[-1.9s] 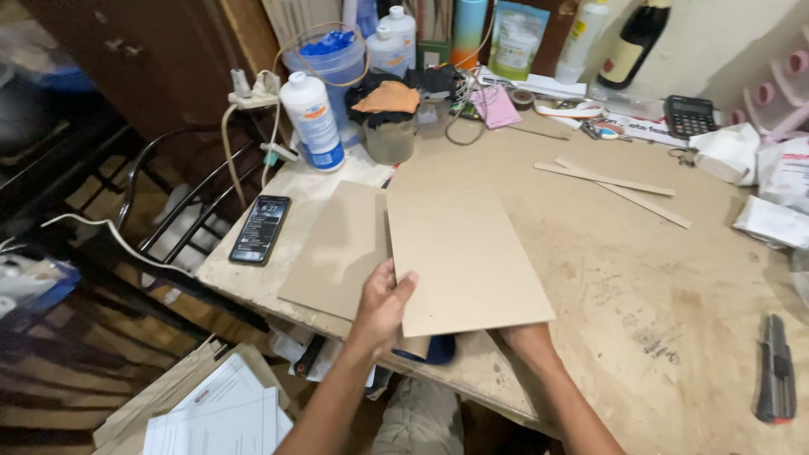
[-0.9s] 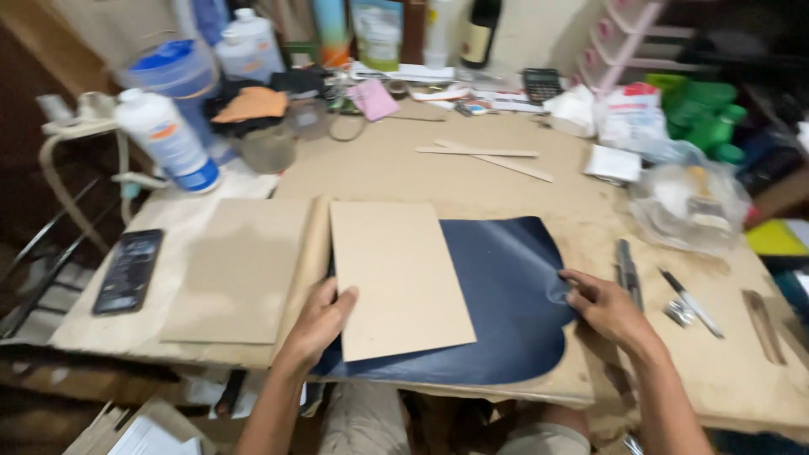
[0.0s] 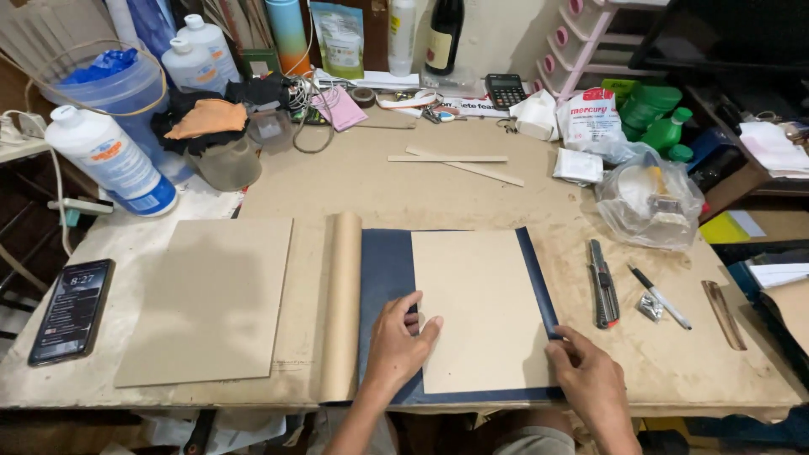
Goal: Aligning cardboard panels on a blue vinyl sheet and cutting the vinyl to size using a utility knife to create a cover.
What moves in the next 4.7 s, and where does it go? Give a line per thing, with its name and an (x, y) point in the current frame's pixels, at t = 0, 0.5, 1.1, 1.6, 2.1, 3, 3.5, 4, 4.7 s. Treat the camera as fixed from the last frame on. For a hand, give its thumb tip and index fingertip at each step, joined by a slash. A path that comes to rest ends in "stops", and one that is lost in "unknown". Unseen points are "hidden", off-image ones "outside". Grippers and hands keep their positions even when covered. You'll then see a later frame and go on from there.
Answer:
tan cardboard panel: (479, 308) (487, 317) (489, 316) (490, 317) (478, 317) (538, 311) (538, 311) (538, 311) (558, 300)
tan cardboard panel: (479, 308) (485, 317) (488, 321) (479, 326) (462, 328) (404, 312) (404, 312) (435, 300) (437, 297)
roll of blue vinyl with tan backing: (341, 306) (341, 306) (341, 306) (341, 306) (262, 289) (269, 285) (310, 298) stops
blue vinyl sheet with tan backing: (389, 272) (400, 277) (399, 276) (388, 287) (342, 322) (439, 310) (466, 312) (467, 298) (471, 295)
gray and red utility knife: (603, 284) (603, 284) (603, 284) (603, 284) (603, 284) (603, 284) (597, 271) (644, 282) (654, 295)
black and white marker pen: (660, 297) (660, 297) (660, 297) (660, 297) (660, 297) (660, 297) (660, 297) (680, 292) (681, 295)
left hand: (437, 317)/(421, 295) (438, 322)/(430, 304) (432, 332)/(420, 310) (418, 337)/(405, 305) (269, 341)/(261, 297) (278, 345)/(270, 301) (440, 368)/(447, 347) (494, 393)/(488, 375) (501, 387)/(491, 368)
right hand: (553, 345)/(553, 331) (565, 353)/(568, 347) (563, 351)/(567, 337) (554, 338)/(567, 317) (546, 347)/(549, 323) (584, 322)/(582, 302) (618, 309)/(617, 296) (653, 320)/(651, 307) (615, 348)/(613, 332)

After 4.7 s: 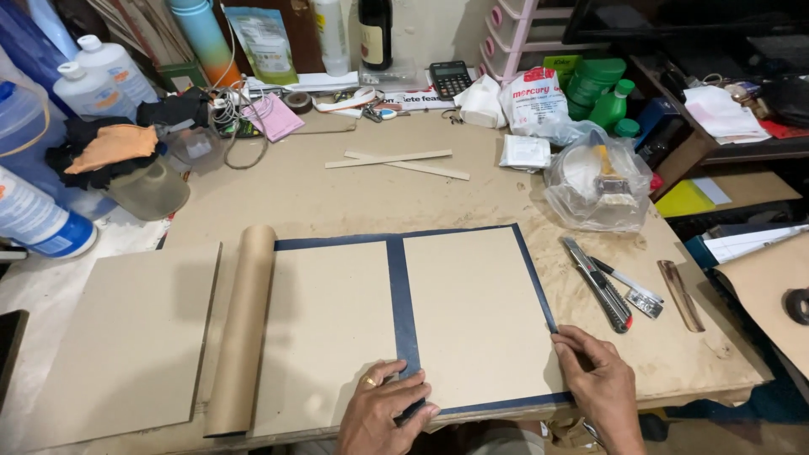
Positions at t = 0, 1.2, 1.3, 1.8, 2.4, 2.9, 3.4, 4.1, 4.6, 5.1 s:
tan cardboard panel: (329, 331) (329, 340) (329, 337) (326, 339) (329, 336) (326, 334) (327, 341) (354, 322) (338, 325) (340, 326)
left hand: (436, 407)/(429, 385) (433, 416)/(430, 395) (433, 416)/(433, 395) (437, 409)/(434, 388) (435, 411)/(432, 389) (378, 401)/(383, 389) (289, 432)/(283, 404) (293, 424)/(288, 397) (291, 417)/(284, 393) (266, 423)/(275, 392)
right hand: (558, 350)/(557, 332) (563, 362)/(565, 334) (565, 360)/(570, 337) (569, 355)/(571, 332) (567, 353)/(566, 329) (577, 344)/(584, 336) (396, 449)/(401, 405) (432, 411)/(436, 367) (402, 422)/(412, 379) (418, 420)/(414, 377)

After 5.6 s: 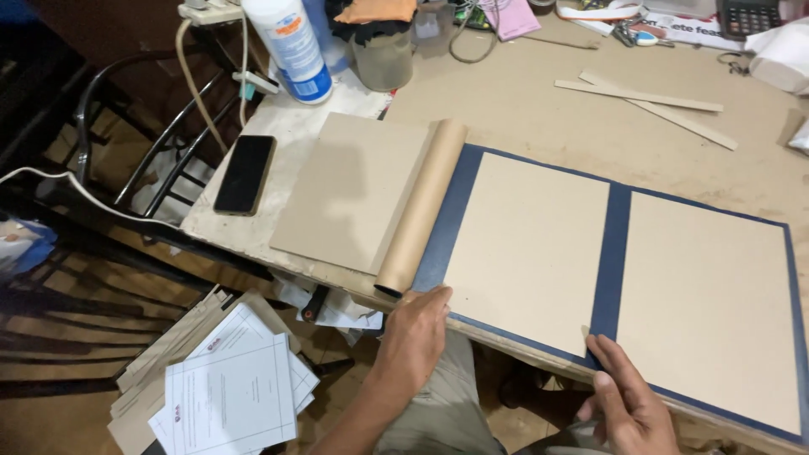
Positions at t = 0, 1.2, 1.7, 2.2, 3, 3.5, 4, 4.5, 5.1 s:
tan cardboard panel: (708, 303) (708, 303) (708, 303) (708, 303) (708, 303) (707, 299) (707, 303) (737, 308) (755, 306)
narrow cardboard spine strip: (661, 111) (661, 111) (652, 107) (799, 113) (616, 270) (617, 269) (619, 270) (632, 276) (635, 274)
right hand: (602, 374)/(605, 334) (602, 361)/(627, 329) (721, 147)/(719, 133) outside (655, 358)/(666, 348) (803, 379)/(804, 368) outside outside outside

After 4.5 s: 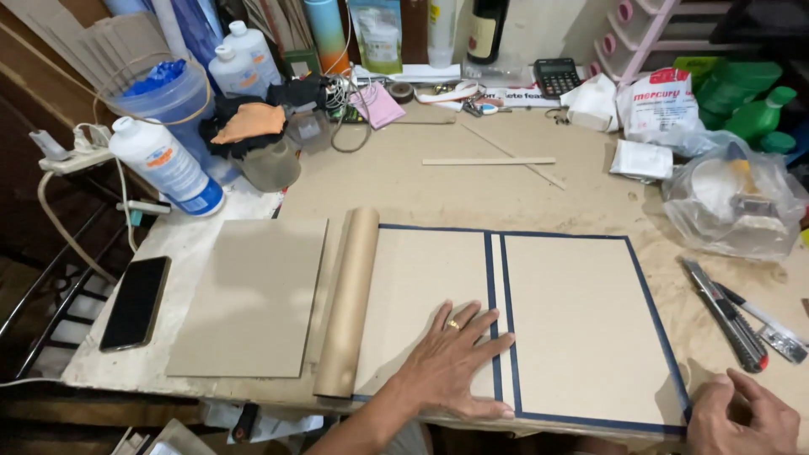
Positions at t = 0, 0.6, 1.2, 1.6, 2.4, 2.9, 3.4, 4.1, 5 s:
roll of blue vinyl with tan backing: (346, 301) (346, 301) (346, 301) (346, 301) (346, 301) (346, 301) (346, 301) (346, 301) (299, 279)
narrow cardboard spine strip: (502, 316) (503, 314) (500, 313) (501, 320) (499, 314) (502, 317) (505, 317) (570, 314) (570, 314)
left hand: (509, 415)/(515, 334) (511, 412)/(516, 334) (507, 414)/(513, 335) (461, 397)/(443, 324) (356, 397)/(359, 373) (357, 396)/(357, 376) (357, 396)/(357, 381) (357, 378)/(336, 341) (304, 325)/(294, 296)
right hand: (722, 381)/(727, 376) (726, 377)/(733, 370) (721, 378)/(723, 369) (747, 366)/(747, 359) (478, 230)/(474, 226) (480, 229)/(477, 227) (483, 230)/(480, 227) (621, 270)/(621, 266) (722, 327)/(730, 340)

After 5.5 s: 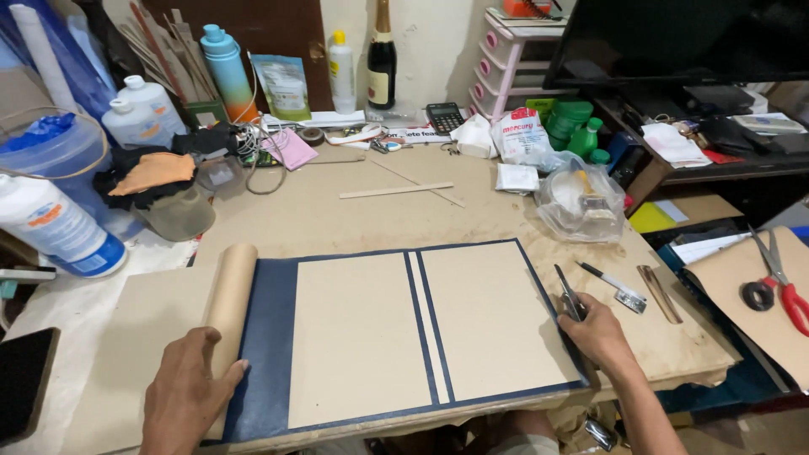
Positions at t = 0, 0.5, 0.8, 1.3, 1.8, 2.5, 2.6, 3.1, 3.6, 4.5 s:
roll of blue vinyl with tan backing: (225, 322) (265, 325) (260, 344) (275, 352) (283, 342) (278, 349) stops
blue vinyl sheet with tan backing: (434, 325) (434, 325) (434, 325) (434, 325) (326, 336) (325, 339) stops
gray and red utility knife: (570, 298) (616, 280) (574, 319) (411, 328) (337, 267) (332, 263) (329, 261) (331, 269) (333, 299) (342, 351)
left hand: (242, 366)/(215, 340) (287, 358)/(279, 318) (292, 316)/(294, 308) (297, 274)/(300, 271) (314, 273)/(333, 251) stops
right hand: (561, 317)/(568, 299) (614, 306)/(619, 294) (563, 332)/(559, 306) (410, 347)/(429, 314) (346, 292)/(354, 264) (344, 284)/(351, 259) (341, 283)/(349, 258) (344, 301)/(350, 272) (344, 331)/(353, 299) (352, 396)/(367, 350)

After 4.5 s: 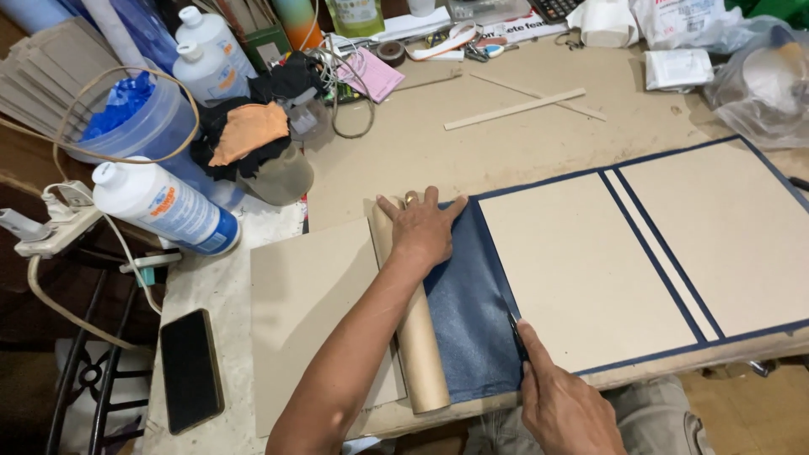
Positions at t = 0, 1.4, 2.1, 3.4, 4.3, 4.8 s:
roll of blue vinyl with tan backing: (413, 316) (410, 301) (392, 307) stops
blue vinyl sheet with tan backing: (468, 310) (657, 262) (695, 261) (679, 270) outside outside
gray and red utility knife: (516, 331) (657, 323) outside outside stops
left hand: (442, 239)/(462, 202) (398, 256)/(403, 234) (528, 354)/(486, 327) outside outside outside
right hand: (524, 373)/(525, 319) (667, 346)/(661, 332) outside (758, 273)/(735, 249) outside outside

